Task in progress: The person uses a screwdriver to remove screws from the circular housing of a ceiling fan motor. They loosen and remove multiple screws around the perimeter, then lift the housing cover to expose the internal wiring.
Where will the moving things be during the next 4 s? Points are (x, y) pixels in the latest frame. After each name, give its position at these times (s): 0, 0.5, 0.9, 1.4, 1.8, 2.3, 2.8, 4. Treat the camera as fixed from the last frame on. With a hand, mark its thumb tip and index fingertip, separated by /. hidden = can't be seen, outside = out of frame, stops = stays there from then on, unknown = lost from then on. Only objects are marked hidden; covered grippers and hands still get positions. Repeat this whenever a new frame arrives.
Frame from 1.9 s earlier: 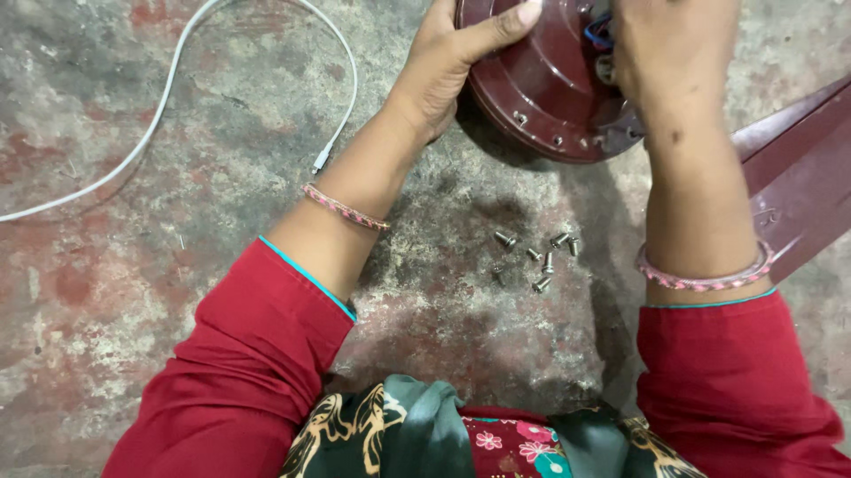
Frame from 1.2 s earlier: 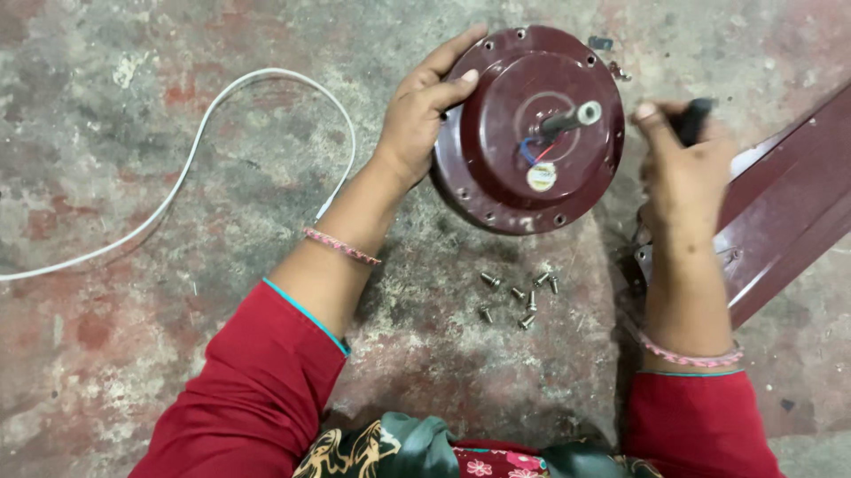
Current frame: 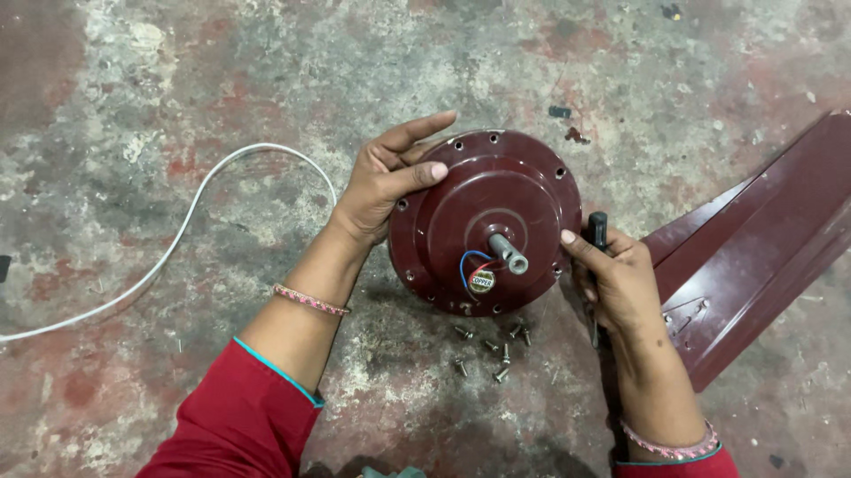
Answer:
black-handled screwdriver: (597, 247) (587, 245) (589, 244) (580, 254) (573, 276) (574, 267) stops
left hand: (442, 173)/(451, 117) (449, 165)/(456, 131) (480, 176)/(479, 145) (503, 194)/(510, 149) (490, 226)/(501, 201) (497, 209)/(460, 195) (484, 221)/(515, 175) (500, 207)/(487, 222)
right hand: (570, 237)/(570, 242) (569, 230)/(561, 237) (567, 225)/(564, 243) (561, 229)/(559, 249) (576, 227)/(561, 206) (544, 240)/(554, 211) (541, 243)/(558, 209) (576, 222)/(556, 223)

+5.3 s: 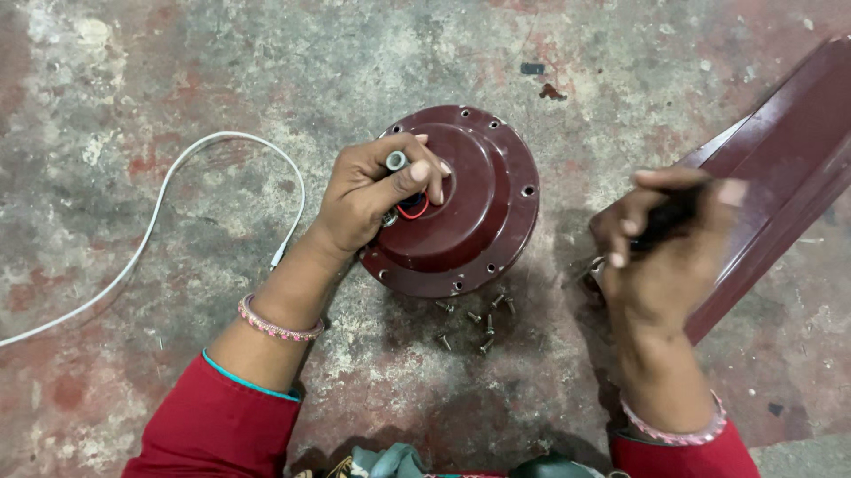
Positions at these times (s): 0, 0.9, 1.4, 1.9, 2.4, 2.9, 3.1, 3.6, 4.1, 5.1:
maroon ceiling fan motor: (447, 202) (459, 202) (454, 190) (452, 184) (449, 187) (456, 188) (453, 188) (442, 167) (449, 167) (437, 159)
black-handled screwdriver: (641, 239) (665, 223) (657, 214) (661, 176) (630, 176) (610, 181) (635, 189) (618, 164) (625, 183) (621, 170)
left hand: (425, 164)/(427, 190) (466, 187)/(454, 198) (460, 159)/(455, 177) (453, 143)/(448, 169) (446, 144)/(446, 169) (443, 146)/(444, 169) (448, 149)/(446, 172) (425, 124)/(433, 145) (413, 110)/(422, 132) (424, 140)/(419, 112)
right hand: (732, 189)/(636, 194) (769, 219)/(700, 215) (720, 214)/(684, 203) (739, 163)/(698, 157) (692, 163)/(657, 153) (661, 161)/(629, 156) (690, 175)/(660, 165) (671, 174)/(651, 160) (651, 185)/(647, 176) (638, 161)/(689, 130)

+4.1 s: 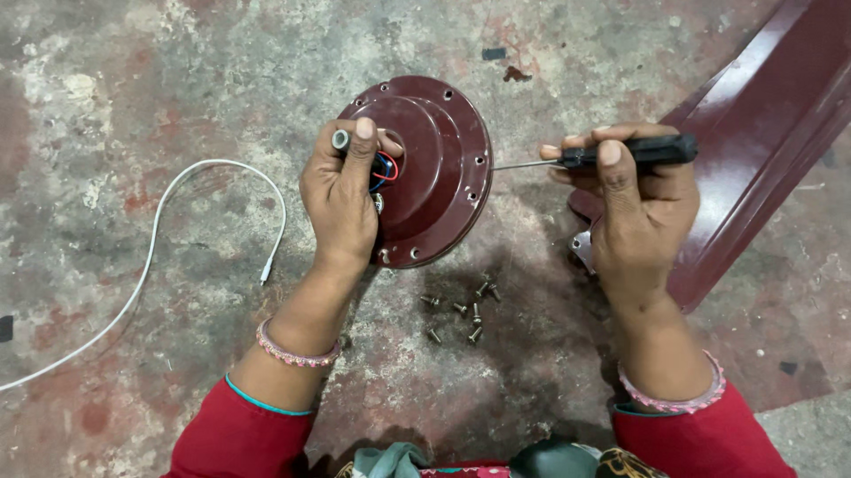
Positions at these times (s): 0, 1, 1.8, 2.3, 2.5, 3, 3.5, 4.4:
black-handled screwdriver: (585, 158) (585, 145) (573, 178) (522, 244) (524, 245) (545, 213) (532, 211) (494, 238)
left hand: (363, 125)/(381, 144) (385, 151)/(374, 125) (393, 147)/(363, 148) (388, 143)/(363, 143) (391, 147)/(366, 145) (394, 150)/(377, 121) (397, 151)/(384, 127) (394, 147)/(380, 133)
right hand: (610, 155)/(606, 147) (598, 133)/(646, 92) (583, 176)/(590, 163) (519, 223)/(521, 190) (511, 236)/(512, 206) (516, 209)/(510, 188) (513, 203)/(500, 199) (485, 244)/(487, 232)

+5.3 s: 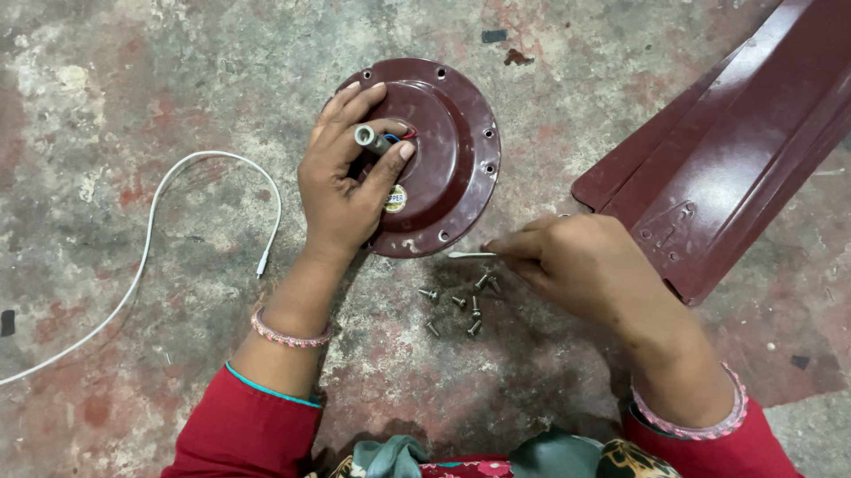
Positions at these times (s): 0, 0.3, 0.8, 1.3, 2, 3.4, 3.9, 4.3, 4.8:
black-handled screwdriver: (505, 254) (563, 200) (536, 189) (535, 188) (537, 188) (533, 192) (534, 187) (547, 181) (544, 183)
left hand: (409, 148)/(402, 131) (408, 150)/(399, 131) (415, 156)/(404, 136) (415, 159)/(409, 146) (419, 188)/(411, 130) (319, 116)/(327, 128) (319, 112)/(337, 130) (331, 115)/(347, 130) (334, 116)/(354, 123)
right hand: (506, 265)/(491, 245) (527, 202)/(515, 177) (512, 169)/(491, 163) (511, 163)/(495, 175) (495, 182)/(490, 164) (495, 178)/(493, 135) (493, 181)/(487, 141) (499, 178)/(500, 139) (494, 179)/(498, 142)

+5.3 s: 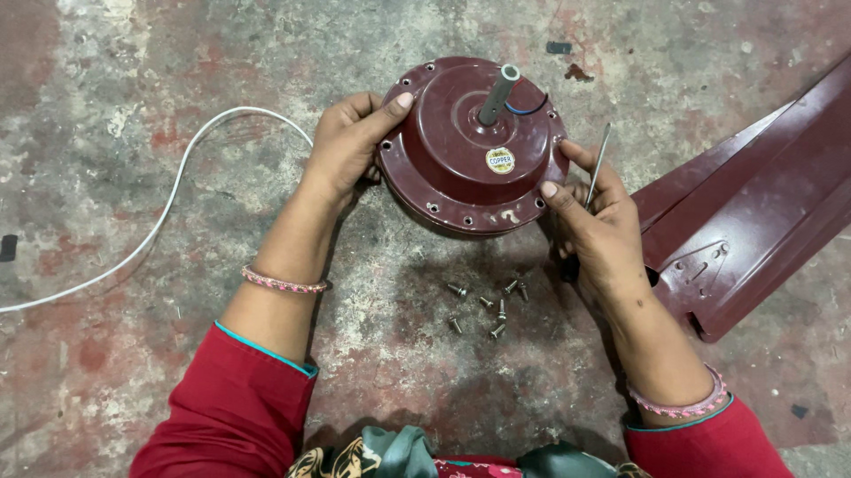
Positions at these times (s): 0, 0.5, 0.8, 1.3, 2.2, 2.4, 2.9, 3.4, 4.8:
maroon ceiling fan motor: (472, 146) (473, 150) (470, 156) (462, 153) (447, 161) (444, 160) (440, 161) (440, 167) (446, 169)
black-handled screwdriver: (588, 202) (591, 208) (587, 211) (588, 215) (540, 264) (540, 271) (487, 260) (473, 259) (583, 271)
left hand: (406, 97)/(401, 119) (402, 112)/(389, 127) (407, 112)/(388, 134) (399, 109)/(411, 111) (403, 120)/(413, 115) (403, 121)/(415, 119) (404, 124)/(414, 121) (407, 126)/(421, 116) (419, 141)/(419, 148)
right hand: (546, 189)/(563, 148) (547, 198)/(572, 148) (541, 205)/(570, 145) (541, 208)/(569, 145) (533, 267)/(523, 233) (530, 281)/(528, 250) (525, 284)/(495, 250) (506, 292)/(485, 244) (595, 308)/(549, 275)

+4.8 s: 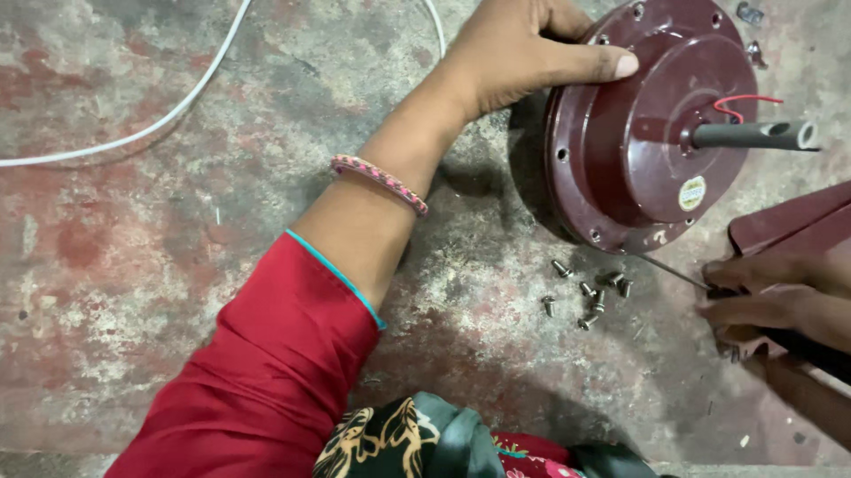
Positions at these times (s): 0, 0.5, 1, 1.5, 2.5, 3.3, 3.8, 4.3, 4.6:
black-handled screwdriver: (738, 303) (711, 276) (741, 307) (696, 297) (676, 275) (675, 270) (683, 289) (667, 288) (680, 278)
white charging cable: (218, 58) (218, 58) (218, 58) (218, 58) (218, 58) (39, 44) outside stops
left hand: (623, 72)/(594, 74) (608, 48)/(598, 51) (600, 51)/(597, 53) (608, 47)/(597, 56) (587, 48)/(571, 18) unknown
right hand: (731, 342)/(690, 291) (728, 304)/(751, 260) (731, 320)/(773, 294) (702, 324)/(745, 320) (680, 294)/(713, 296) (672, 287)/(711, 277) (671, 302)/(725, 279) (659, 306)/(715, 289) (672, 285)/(739, 281)

